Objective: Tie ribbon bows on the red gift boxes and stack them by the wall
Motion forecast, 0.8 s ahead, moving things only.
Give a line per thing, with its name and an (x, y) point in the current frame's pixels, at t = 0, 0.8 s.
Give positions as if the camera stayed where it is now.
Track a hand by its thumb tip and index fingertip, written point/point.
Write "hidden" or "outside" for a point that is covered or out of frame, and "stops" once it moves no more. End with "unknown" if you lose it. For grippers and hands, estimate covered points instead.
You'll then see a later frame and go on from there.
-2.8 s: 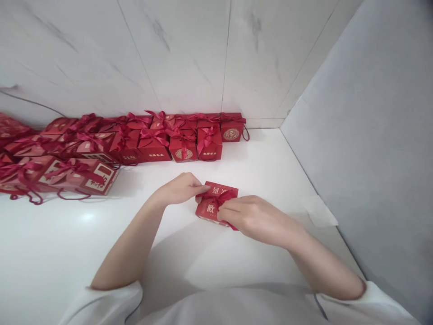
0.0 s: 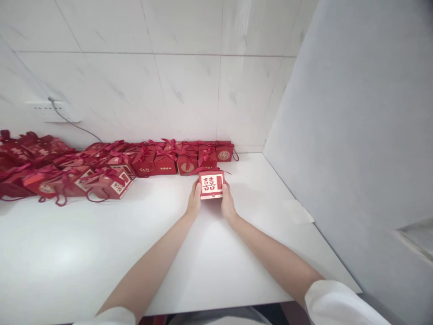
left hand: (199, 183)/(204, 180) (190, 179)/(201, 176)

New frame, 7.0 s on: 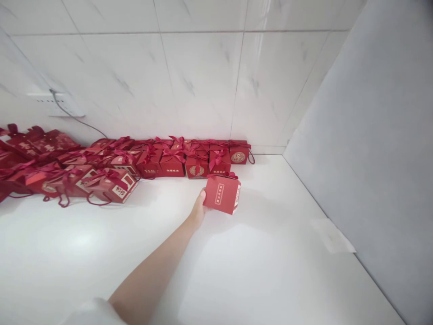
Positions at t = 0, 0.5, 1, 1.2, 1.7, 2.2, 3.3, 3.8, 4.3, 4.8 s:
red gift box with ribbon bow and double-happiness panel: (222, 194) (221, 193) (219, 187) (219, 189) (228, 186) (227, 185) (221, 188) (217, 187) stops
left hand: (204, 190)/(214, 188) (202, 189)/(215, 188) (202, 188)/(208, 185) (203, 189)/(206, 184) (212, 193)/(215, 183) (213, 197)/(212, 184) (202, 189)/(225, 190) stops

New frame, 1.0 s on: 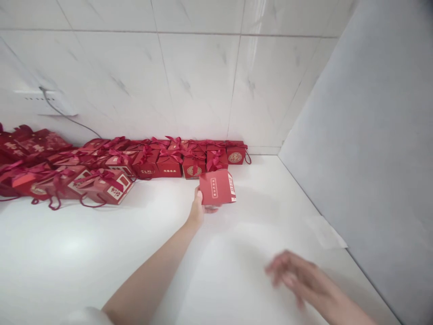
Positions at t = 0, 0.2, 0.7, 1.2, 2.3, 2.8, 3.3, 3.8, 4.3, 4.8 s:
red gift box with ribbon bow and double-happiness panel: (217, 188) (217, 189) (226, 186) (225, 185) (219, 188) (216, 187) stops
left hand: (200, 189)/(206, 185) (201, 189)/(204, 185) (210, 193)/(213, 183) (212, 197)/(211, 184) (201, 190)/(224, 190) stops
right hand: (276, 261)/(265, 251) (251, 204)/(249, 191) (234, 196)/(235, 183) (225, 210)/(243, 183) (234, 201)/(226, 187) (233, 200)/(227, 184) stops

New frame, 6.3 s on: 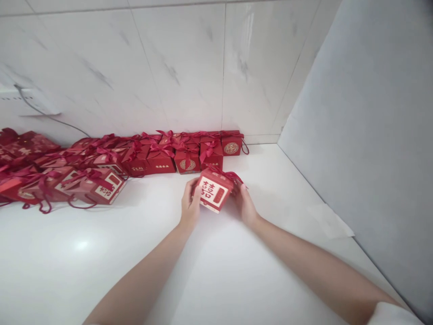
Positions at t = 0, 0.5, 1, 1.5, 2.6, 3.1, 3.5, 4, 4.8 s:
left hand: (200, 188)/(199, 178) (201, 188)/(204, 177) (199, 187)/(206, 178) (200, 187)/(204, 177) (199, 187)/(206, 178) (201, 189)/(202, 176) (206, 195)/(202, 174) (201, 185)/(205, 179) (201, 186)/(221, 188)
right hand: (242, 183)/(229, 174) (226, 195)/(227, 174) (225, 194)/(227, 173) (225, 193)/(226, 174) (225, 194)/(225, 175) (224, 198)/(236, 172) (220, 199)/(233, 173) (231, 196)/(230, 174) (242, 196)/(238, 180)

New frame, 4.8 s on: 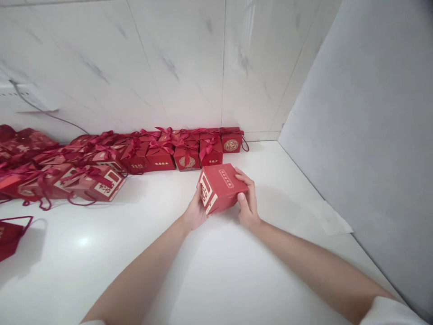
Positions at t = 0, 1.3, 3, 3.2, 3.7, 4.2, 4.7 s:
red gift box with ribbon bow and double-happiness panel: (221, 188) (214, 188) (216, 200) stops
left hand: (200, 183)/(221, 185) (199, 168)/(202, 165) (217, 195)/(198, 190) (217, 195)/(199, 189) (216, 209)/(202, 193) (219, 218)/(214, 184) (210, 202)/(211, 181)
right hand: (241, 193)/(237, 177) (190, 237)/(196, 234) (231, 237)/(235, 248) (229, 241)/(233, 247) unknown

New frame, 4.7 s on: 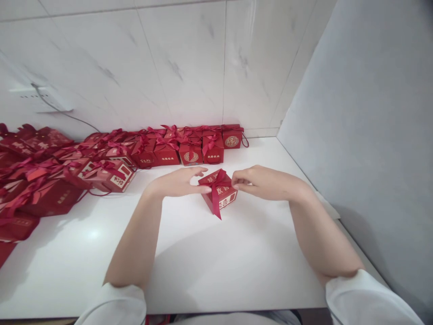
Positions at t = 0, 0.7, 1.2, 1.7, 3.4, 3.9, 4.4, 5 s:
red gift box with ribbon bow and double-happiness panel: (219, 190) (219, 190) (219, 191) (218, 190) (215, 209) (212, 207) (212, 204) (214, 202)
red gift box with cream label and cord handle: hidden hidden hidden hidden (74, 220) hidden hidden (166, 163)
red gift box with ribbon bow: hidden hidden hidden hidden (11, 231) hidden hidden (138, 160)
left hand: (212, 189)/(212, 173) (206, 196)/(204, 186) (206, 195)/(199, 194) (202, 191)/(197, 192) (182, 191)/(181, 185) unknown
right hand: (238, 186)/(239, 192) (233, 185)/(233, 187) (226, 189)/(208, 184) (225, 189)/(212, 185) (224, 223)/(211, 186) (211, 223)/(208, 186) (217, 221)/(208, 184) (222, 218)/(212, 182)

